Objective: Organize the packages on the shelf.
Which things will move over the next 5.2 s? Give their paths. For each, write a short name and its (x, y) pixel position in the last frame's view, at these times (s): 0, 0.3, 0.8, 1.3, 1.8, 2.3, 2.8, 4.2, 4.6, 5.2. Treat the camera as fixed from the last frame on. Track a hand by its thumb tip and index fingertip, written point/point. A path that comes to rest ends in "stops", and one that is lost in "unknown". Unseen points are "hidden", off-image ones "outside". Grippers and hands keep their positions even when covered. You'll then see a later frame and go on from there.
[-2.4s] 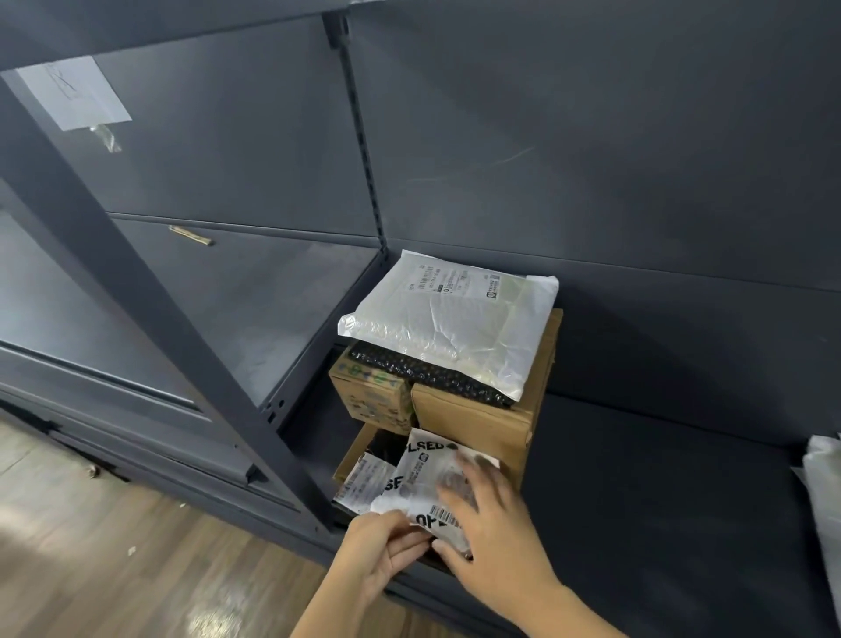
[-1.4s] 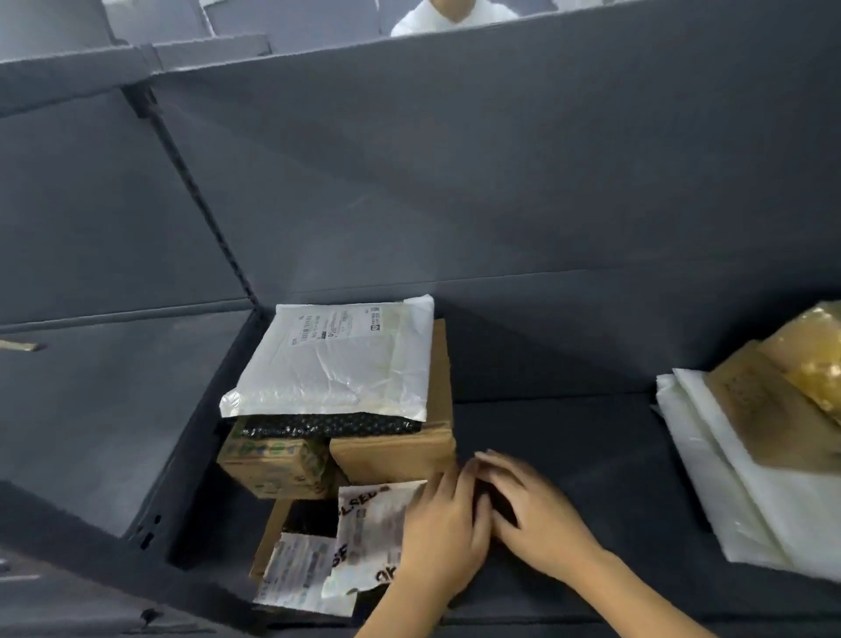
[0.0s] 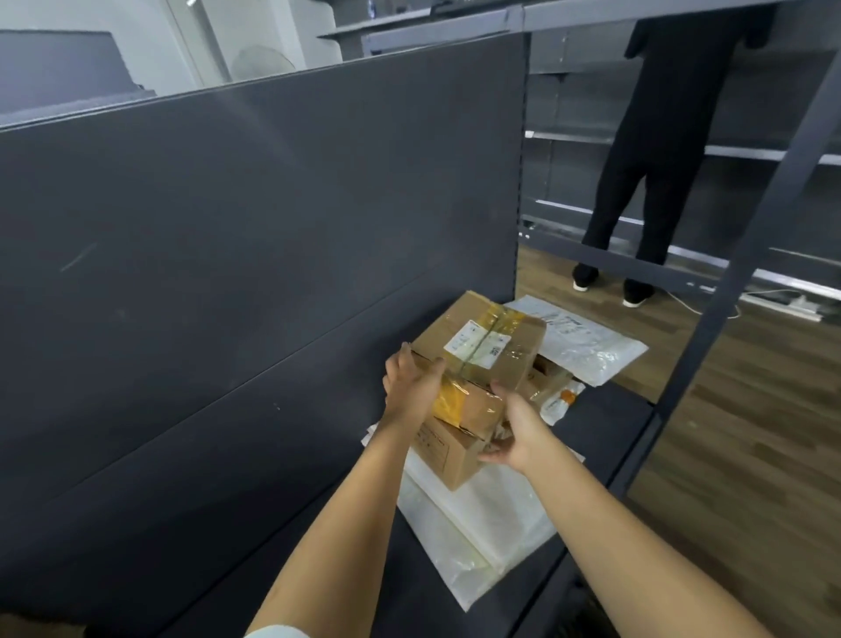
cardboard box with yellow tape: (477, 355) (457, 384) (216, 573) outside (203, 567) (183, 557) (166, 536) (278, 629) (221, 615) (221, 616)
left hand: (441, 354)/(405, 339) (391, 410)/(382, 418) (215, 587)/(235, 509) outside/(115, 538) (25, 597)/(90, 546) outside/(12, 554) outside/(17, 590) outside outside (290, 605)/outside
right hand: (485, 379)/(489, 397) (487, 465)/(507, 450) outside/(375, 503) (339, 529)/(372, 423) (320, 446)/(346, 383) (338, 469)/(316, 466) (312, 497)/(322, 435) unknown

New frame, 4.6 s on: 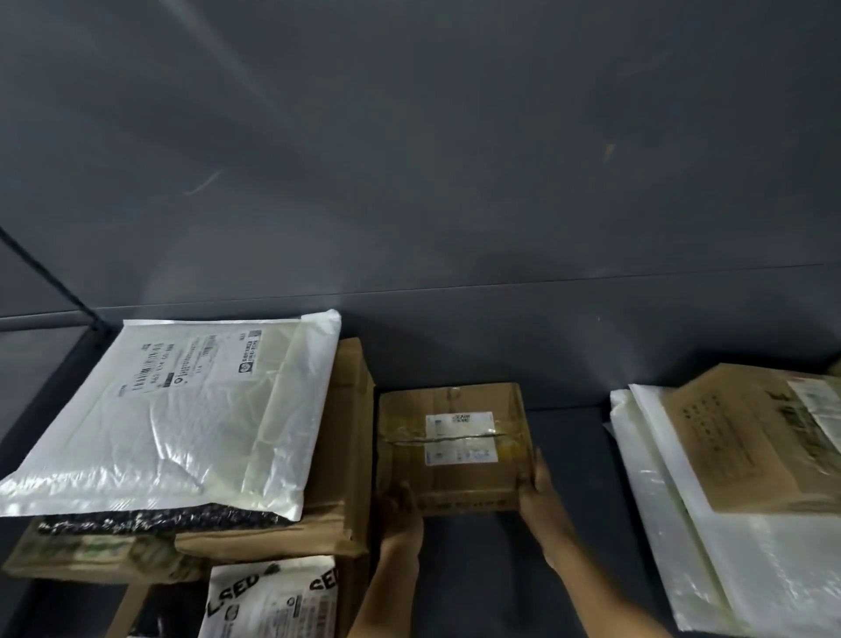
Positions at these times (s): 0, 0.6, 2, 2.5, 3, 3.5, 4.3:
cardboard box with black handwriting: (762, 437) (762, 437) (752, 435) (681, 415) (663, 381) (649, 459) (576, 499)
left hand: (401, 480)/(380, 488) (535, 490)/(465, 489) (754, 451)/(694, 426) (700, 430)/(638, 336) (620, 385)/(600, 304) (673, 466)/(632, 387) (635, 494)/(638, 432)
right hand: (517, 466)/(530, 436) (658, 480)/(665, 464) (792, 462)/(743, 453) (715, 536)/(704, 489) outside outside outside/(766, 526)

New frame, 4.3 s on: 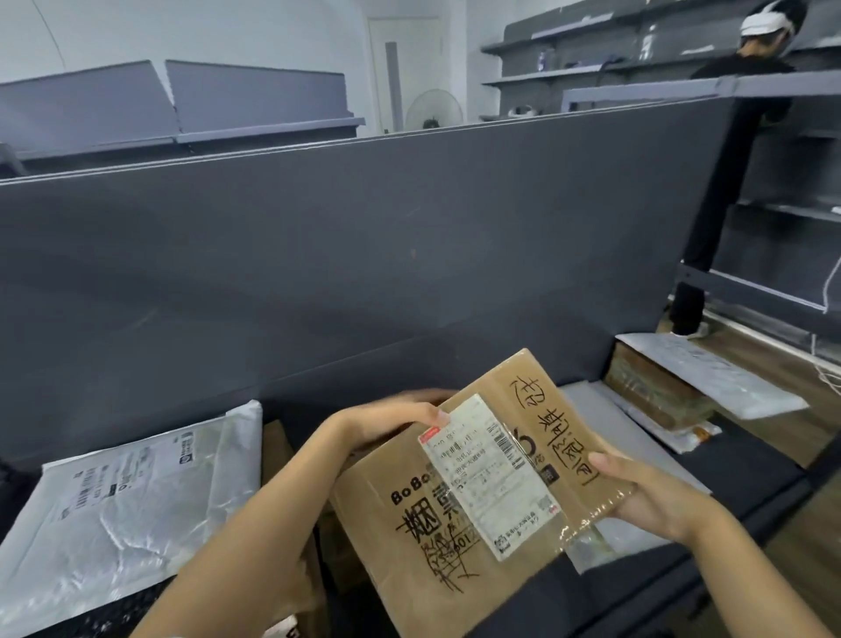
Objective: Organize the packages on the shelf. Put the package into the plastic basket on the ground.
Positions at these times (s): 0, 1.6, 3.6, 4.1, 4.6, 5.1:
cardboard box with black handwriting: (480, 493) (524, 461) outside outside outside outside
left hand: (456, 421)/(471, 404) (440, 428)/(456, 435) unknown
right hand: (590, 466)/(544, 429) (635, 495)/(620, 465) outside outside outside/(725, 635) (678, 592)/(680, 542)

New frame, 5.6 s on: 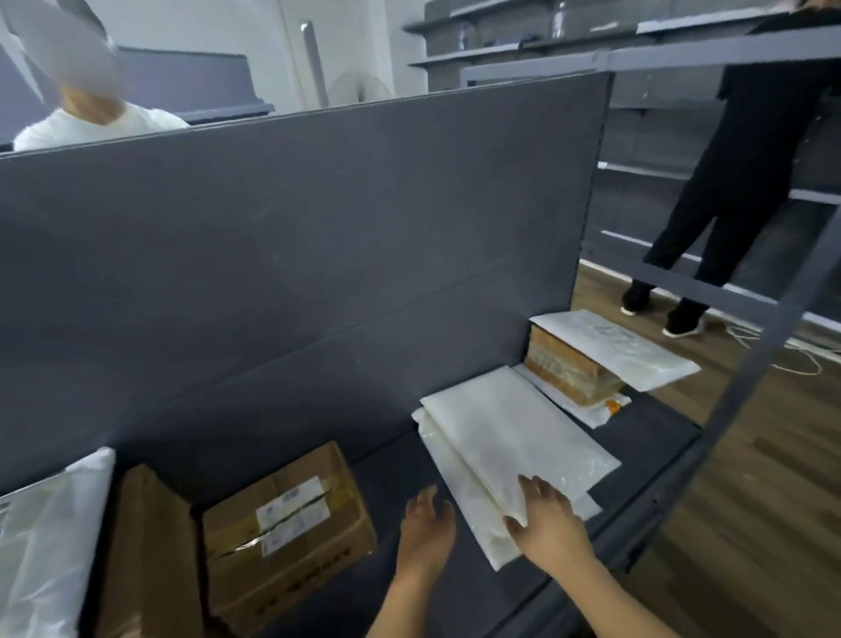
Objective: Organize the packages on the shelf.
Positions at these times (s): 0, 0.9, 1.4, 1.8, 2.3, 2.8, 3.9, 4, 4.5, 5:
white padded mailer marked 8707: (516, 437) (509, 403) (539, 384) (483, 466) (400, 593) (375, 591) (329, 522) (329, 523) (321, 535) (316, 536)
left hand: (442, 497)/(430, 479) (432, 470)/(428, 462) (447, 451)/(451, 436) (393, 580)/(351, 536) outside/(251, 615) outside outside/(241, 582) outside/(258, 572) outside/(268, 570) (313, 528)/(283, 496)
right hand: (505, 513)/(520, 472) (538, 453)/(533, 423) (618, 464)/(604, 430) (571, 506)/(558, 463) (473, 491)/(452, 460) (442, 602)/(438, 538) (381, 472)/(376, 454) (380, 474)/(379, 455) (371, 485)/(385, 449) (343, 487)/(351, 445)

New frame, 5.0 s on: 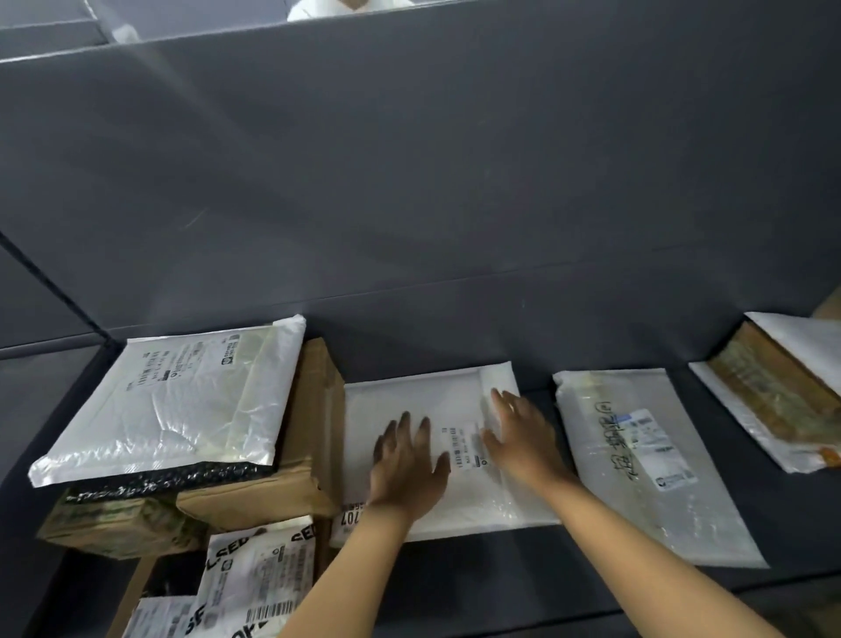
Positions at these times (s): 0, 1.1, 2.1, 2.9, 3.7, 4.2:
glossy bubble mailer with handwriting: (650, 460) (640, 458) (752, 367) (540, 386) (512, 334) (648, 415)
left hand: (447, 448)/(425, 408) (635, 542)/(621, 506) (631, 404)/(647, 425) (424, 345)/(431, 323) (383, 332)/(400, 305) (515, 351)/(537, 351)
right hand: (481, 423)/(496, 386) (695, 530)/(744, 536) (709, 482)/(734, 441) (656, 376)/(657, 344) (623, 305)/(625, 267) (796, 390)/(797, 377)

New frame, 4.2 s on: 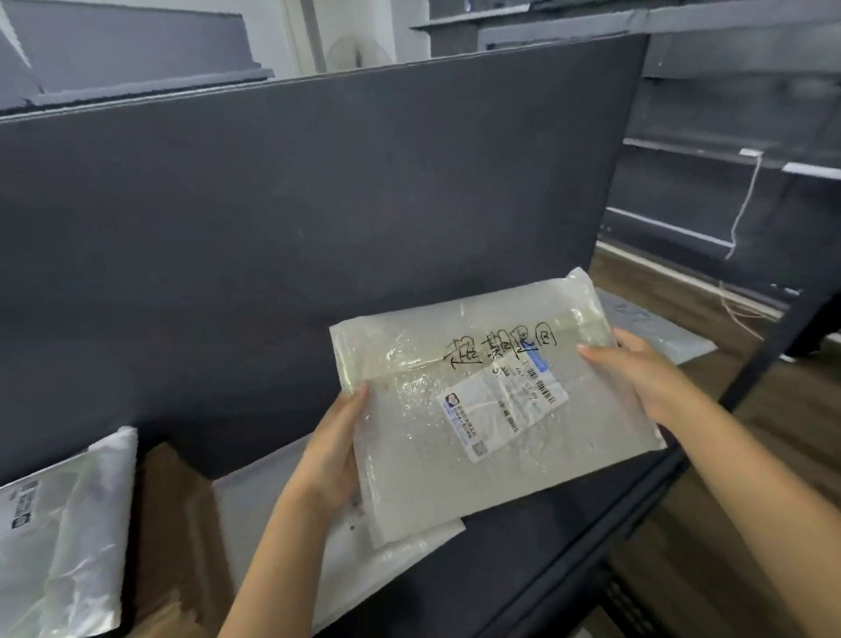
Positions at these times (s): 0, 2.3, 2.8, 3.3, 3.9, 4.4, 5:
glossy bubble mailer with handwriting: (493, 401) hidden hidden (605, 635) stops
small white and orange pouch: (502, 428) (502, 428) (502, 428) (502, 428) (502, 428) (485, 414) (495, 407)

